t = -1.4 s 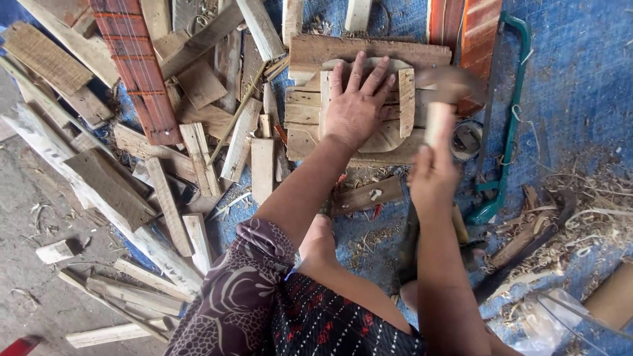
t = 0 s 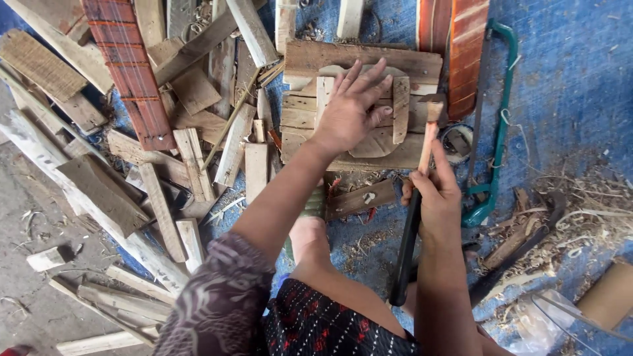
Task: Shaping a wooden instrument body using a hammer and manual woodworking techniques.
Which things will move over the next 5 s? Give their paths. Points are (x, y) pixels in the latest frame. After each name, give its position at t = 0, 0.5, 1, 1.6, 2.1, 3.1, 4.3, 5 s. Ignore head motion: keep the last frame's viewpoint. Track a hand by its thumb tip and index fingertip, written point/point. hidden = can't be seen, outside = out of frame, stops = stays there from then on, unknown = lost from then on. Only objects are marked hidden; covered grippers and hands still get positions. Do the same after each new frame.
claw hammer with black grip: (419, 183) (426, 177) (498, 160) (457, 69) (445, 45) (477, 71) (475, 234) (429, 156)
right hand: (415, 173)/(434, 140) (424, 179)/(422, 152) (462, 141)/(467, 140) (416, 61)/(430, 69) (417, 27)/(433, 34) (488, 14)/(488, 38) (471, 204)/(465, 176) (415, 166)/(444, 143)

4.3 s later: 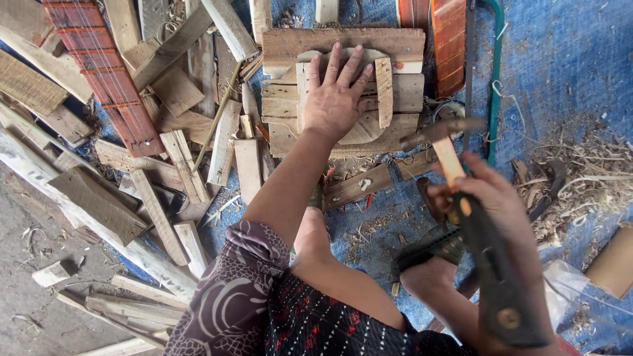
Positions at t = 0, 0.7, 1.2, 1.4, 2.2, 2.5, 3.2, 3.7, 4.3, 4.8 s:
claw hammer with black grip: (467, 210) (416, 137) (412, 125) (443, 128) (422, 167) (479, 131) (486, 81) (428, 57) (346, 91) (342, 90)
rounded wooden instrument body with side blocks: (344, 96) (344, 96) (344, 96) (344, 96) (344, 96) (344, 96) (347, 99) (334, 111) stops
left hand: (368, 100)/(367, 64) (368, 101)/(367, 65) (368, 101)/(367, 65) (367, 100)/(367, 65) (380, 132)/(372, 73) (355, 152)/(372, 115) (345, 136)/(352, 120) (350, 153)/(356, 107) (347, 121)/(356, 94) (351, 120)/(363, 94)
right hand: (461, 181)/(454, 154) (404, 149)/(429, 123) (402, 136)/(422, 107) (426, 141)/(463, 105) (424, 164)/(429, 128) (453, 154)/(442, 130) (479, 46)/(469, 56) (388, 69)/(399, 71) (332, 97)/(342, 92) (331, 90)/(348, 92)

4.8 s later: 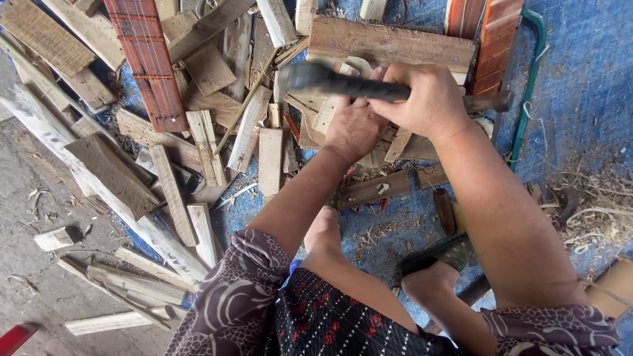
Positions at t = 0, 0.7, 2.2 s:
claw hammer with black grip: (388, 91) (459, 59) (451, 84)
right hand: (375, 89)/(394, 94) (426, 50)/(443, 59) (420, 86)/(433, 73)

